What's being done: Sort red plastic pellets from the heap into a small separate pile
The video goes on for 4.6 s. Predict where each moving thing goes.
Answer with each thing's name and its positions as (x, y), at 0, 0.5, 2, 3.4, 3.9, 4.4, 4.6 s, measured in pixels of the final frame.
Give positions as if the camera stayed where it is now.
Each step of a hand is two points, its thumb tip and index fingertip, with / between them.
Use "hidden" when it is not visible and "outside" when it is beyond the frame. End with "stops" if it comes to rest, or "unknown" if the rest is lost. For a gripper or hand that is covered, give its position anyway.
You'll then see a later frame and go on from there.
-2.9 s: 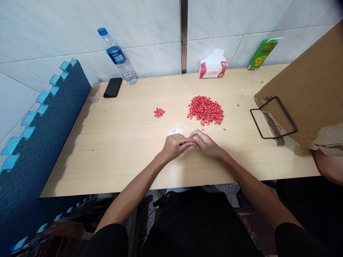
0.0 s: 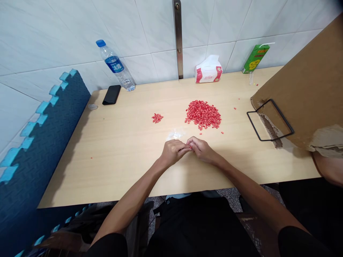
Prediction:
left hand: (190, 150)/(190, 149) (191, 148)/(191, 146) (174, 134)/(175, 131) (193, 141)/(192, 134) (187, 134)/(188, 136) (185, 133)/(186, 133) (185, 133)/(186, 132)
right hand: (191, 144)/(187, 147) (192, 142)/(188, 141) (201, 133)/(201, 134) (208, 116)/(205, 117) (203, 120)/(203, 120) (189, 135)/(185, 136) (189, 135)/(185, 137)

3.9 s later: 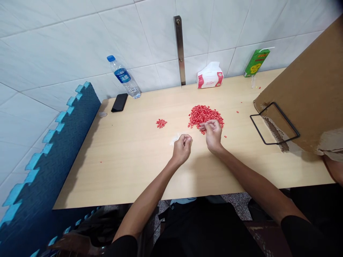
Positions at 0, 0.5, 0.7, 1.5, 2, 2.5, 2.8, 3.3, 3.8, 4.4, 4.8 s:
right hand: (205, 124)/(206, 124) (192, 139)/(188, 140) (192, 139)/(188, 141) (191, 137)/(191, 137) stops

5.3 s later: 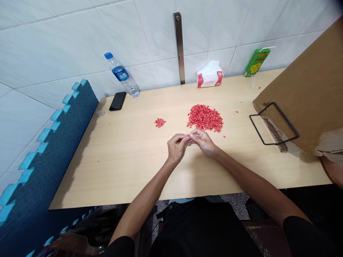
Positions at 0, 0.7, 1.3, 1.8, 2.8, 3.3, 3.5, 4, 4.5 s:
red plastic pellet: hidden hidden hidden hidden hidden hidden (206, 122) (191, 132) (188, 134)
left hand: (189, 138)/(189, 136) (190, 138)/(189, 136) (174, 130)/(174, 130) (154, 122)/(153, 122) (192, 146)/(194, 141) (189, 141)/(189, 138) (186, 137)/(187, 138) (182, 135)/(185, 134) (181, 133)/(180, 133)
right hand: (191, 136)/(190, 137) (191, 136)/(190, 137) (200, 126)/(200, 127) (205, 127)/(204, 125) (203, 125)/(203, 125) (204, 124)/(202, 124) (207, 123)/(205, 122) (192, 132)/(190, 131) (190, 133)/(190, 135)

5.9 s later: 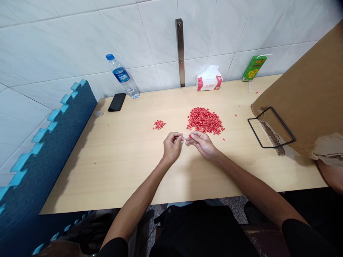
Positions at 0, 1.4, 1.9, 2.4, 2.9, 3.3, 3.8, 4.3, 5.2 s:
left hand: (182, 136)/(182, 136) (188, 141)/(186, 138) (190, 143)/(188, 139) (191, 144)/(189, 142) (191, 143)/(189, 144) stops
right hand: (192, 135)/(190, 136) (189, 137)/(187, 140) stops

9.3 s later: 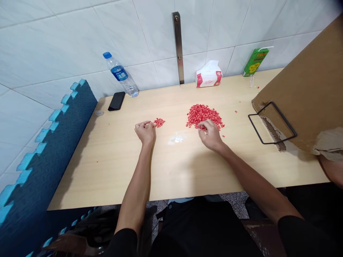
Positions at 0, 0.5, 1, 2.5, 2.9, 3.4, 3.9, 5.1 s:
red plastic pellet: (154, 125) (150, 127) (145, 130) stops
left hand: (152, 123)/(151, 122) (149, 124)/(150, 123) (183, 138)/(186, 135) (182, 136)/(184, 137) (184, 137)/(185, 136) (182, 136)/(184, 136) (184, 137)/(186, 136) (188, 137)/(190, 134)
right hand: (201, 128)/(198, 128) (202, 131)/(201, 131) (200, 130)/(200, 131) (186, 139)/(185, 137) (186, 140)/(184, 139) (188, 138)/(186, 136) (188, 138)/(188, 137) (191, 134)/(190, 134)

